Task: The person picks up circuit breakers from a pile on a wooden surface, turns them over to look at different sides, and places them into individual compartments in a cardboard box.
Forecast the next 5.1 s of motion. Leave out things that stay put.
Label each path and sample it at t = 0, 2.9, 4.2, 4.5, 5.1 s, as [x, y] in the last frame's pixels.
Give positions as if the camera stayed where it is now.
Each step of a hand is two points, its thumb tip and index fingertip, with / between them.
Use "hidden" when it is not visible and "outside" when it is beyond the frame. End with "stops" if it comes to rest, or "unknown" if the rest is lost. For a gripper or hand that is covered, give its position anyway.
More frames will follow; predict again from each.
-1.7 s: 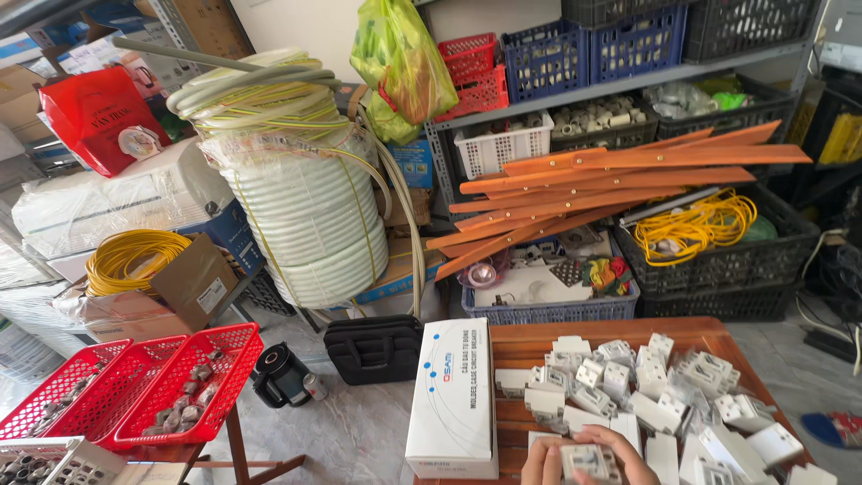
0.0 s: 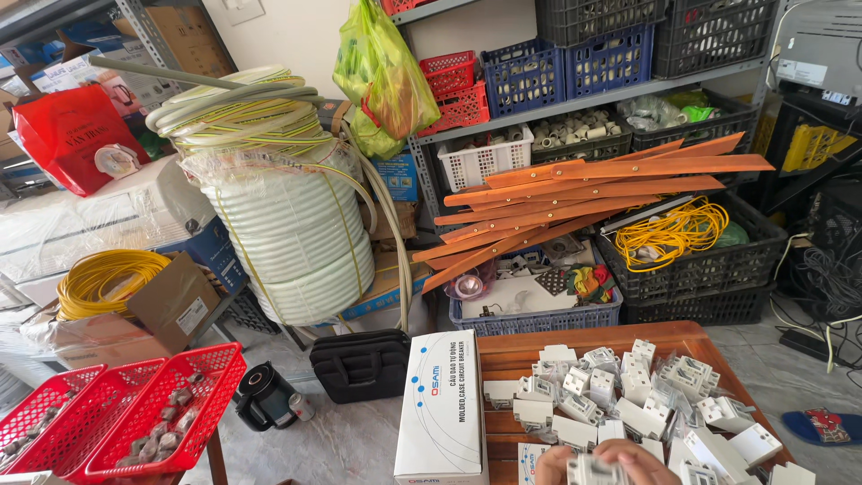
white circuit breaker: [595, 473] [574, 456] hidden outside [518, 468]
small white breaker box: [531, 462] [531, 462] [531, 462] [531, 462] outside
left hand: [583, 475]/[574, 450] [544, 441]/[549, 446] unknown
right hand: [618, 459]/[596, 463] [586, 471]/[581, 432] unknown

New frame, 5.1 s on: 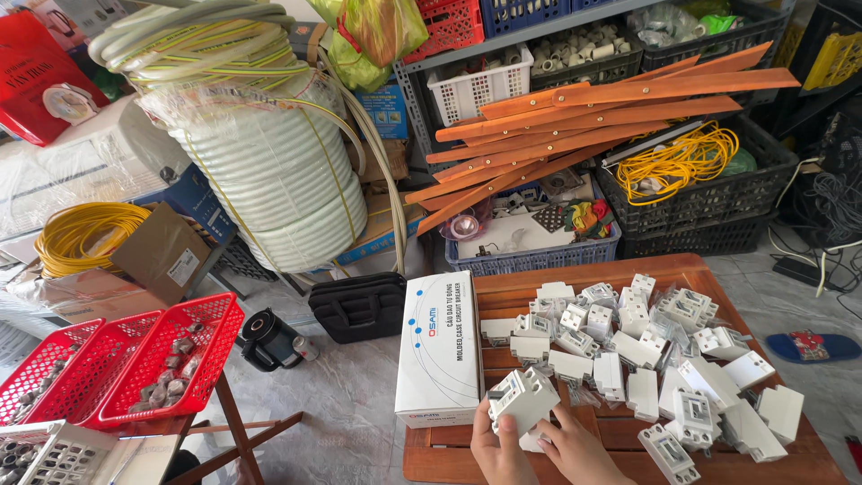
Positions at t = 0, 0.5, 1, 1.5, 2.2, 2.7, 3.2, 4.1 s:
white circuit breaker: [523, 400] [520, 391] [561, 402] [539, 397] [525, 408] [527, 420] [536, 423] [537, 421]
small white breaker box: [532, 438] [532, 438] [555, 443] [546, 440] stops
left hand: [504, 416]/[504, 393] [496, 399]/[502, 384] [537, 390]/[553, 390] [519, 391]/[529, 388] [531, 420]/[513, 399] [537, 432]/[521, 404] [545, 434]/[542, 406] [536, 375]/[542, 383]
right hand: [538, 439]/[536, 428] [548, 436]/[530, 416] [565, 425]/[546, 415] [546, 434]/[537, 424] [547, 434]/[554, 418] [547, 441]/[550, 420] [548, 439]/[553, 416] [546, 433]/[550, 425]

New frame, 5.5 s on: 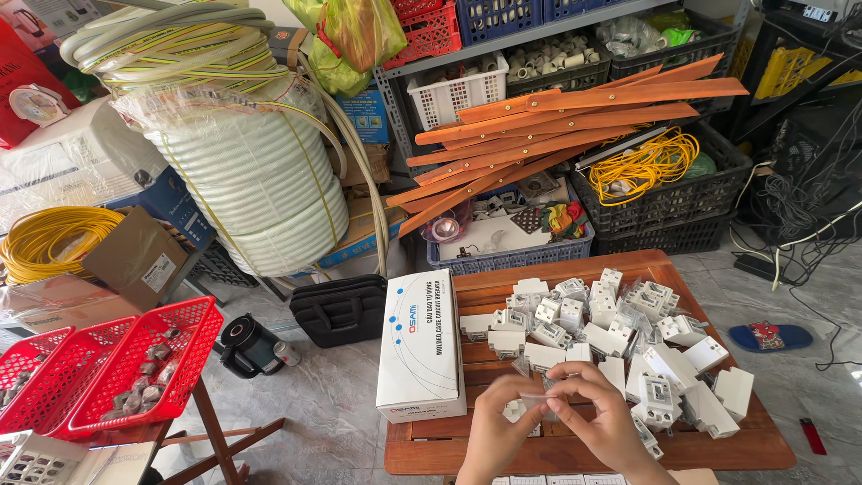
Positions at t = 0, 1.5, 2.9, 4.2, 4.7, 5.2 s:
left hand: [549, 403]/[546, 396] [538, 403]/[533, 396] [533, 402]/[535, 399] [537, 405]/[534, 403] [532, 403]/[534, 400] [528, 396]/[523, 394]
right hand: [552, 400]/[548, 398] [538, 414]/[522, 400] [549, 395]/[535, 390] [552, 403]/[540, 394] [545, 410]/[540, 397] [545, 397]/[532, 381]

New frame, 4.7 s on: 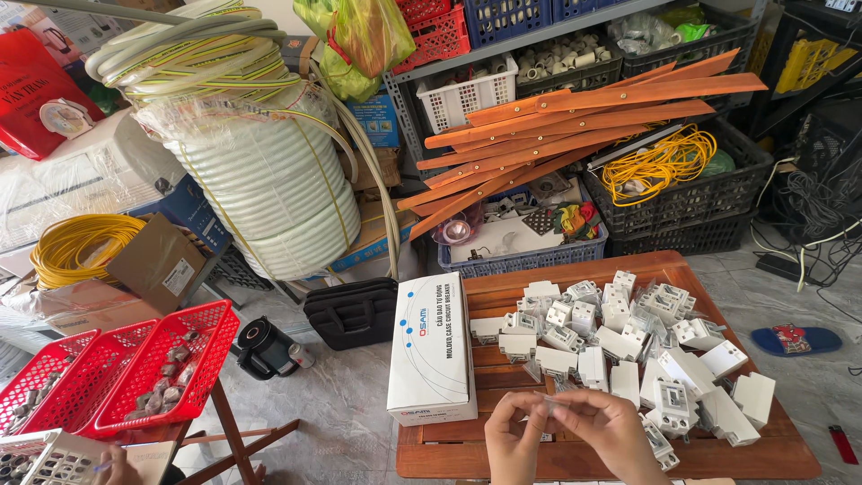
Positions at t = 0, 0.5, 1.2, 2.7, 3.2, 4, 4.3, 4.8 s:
left hand: [543, 406]/[544, 403] [538, 399]/[533, 397] [534, 405]/[536, 404] [519, 433]/[536, 415] [540, 437]/[550, 402] [497, 450]/[526, 398] [521, 435]/[521, 395] [518, 406]/[522, 406]
right hand: [556, 413]/[550, 400] [556, 400]/[543, 383] [560, 478]/[541, 431] [555, 477]/[539, 427] [554, 477]/[542, 431] [545, 477]/[531, 423] [543, 448]/[529, 399] [538, 408]/[533, 403]

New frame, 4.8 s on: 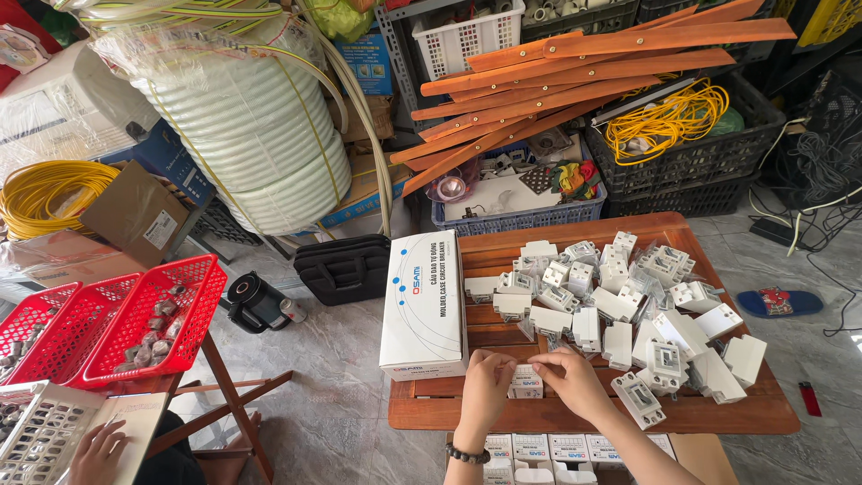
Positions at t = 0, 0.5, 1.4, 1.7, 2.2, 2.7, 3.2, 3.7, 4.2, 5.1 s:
small white breaker box: [525, 381] [521, 378] [536, 381] [547, 397] [612, 466] outside outside outside stops
small white breaker box: hidden hidden hidden hidden hidden hidden hidden outside [527, 397] [509, 423]
left hand: [512, 363]/[515, 363] [511, 359]/[509, 366] [513, 361]/[520, 360] [511, 395]/[528, 359] [580, 435]/[565, 393] [590, 482]/[589, 442] outside outside/[569, 473] [522, 408]/[520, 418] [550, 440]/[552, 438]
right hand: [532, 365]/[526, 361] [531, 363]/[530, 363] [531, 362]/[525, 360] [534, 364]/[527, 361] [605, 430]/[590, 390] [640, 480]/[620, 445] [644, 482]/[625, 458] outside/[589, 443] outside/[583, 479] [632, 422]/[660, 433]

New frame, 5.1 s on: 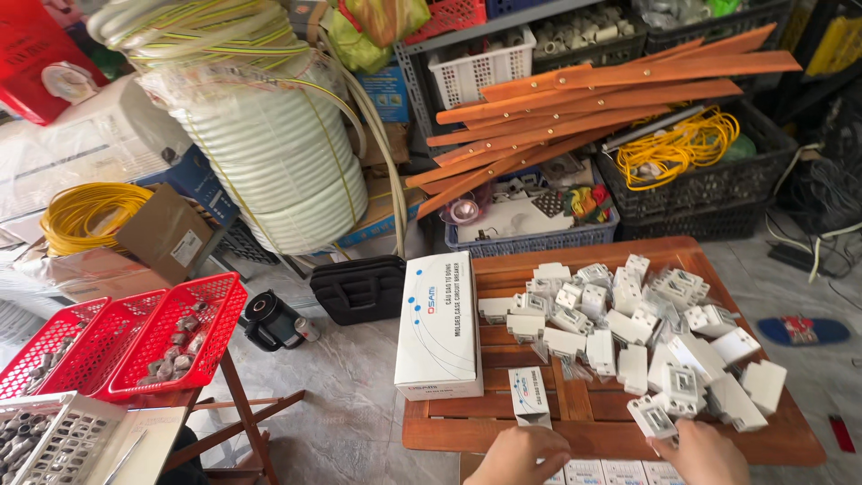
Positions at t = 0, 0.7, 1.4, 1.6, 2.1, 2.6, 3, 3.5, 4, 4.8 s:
white circuit breaker: [652, 419] [565, 322] [554, 328] [551, 329] [537, 347] [586, 346] [560, 351] [553, 366] [587, 370] [553, 344]
left hand: [564, 456]/[567, 455] [542, 343]/[539, 290] [543, 350]/[515, 311] [545, 351]/[517, 309] [523, 339]/[524, 322] [574, 371]/[564, 323] [576, 382]/[543, 319] [522, 361]/[548, 334] [590, 397]/[573, 331] [550, 371]/[521, 341]
right hand: [649, 443]/[678, 455] [581, 347]/[576, 298] [572, 344]/[574, 300] [567, 345]/[570, 303] [551, 371]/[554, 337] [571, 349]/[580, 327] [620, 396]/[557, 325] [550, 379]/[541, 345] [615, 345]/[580, 353] [521, 428]/[509, 406]

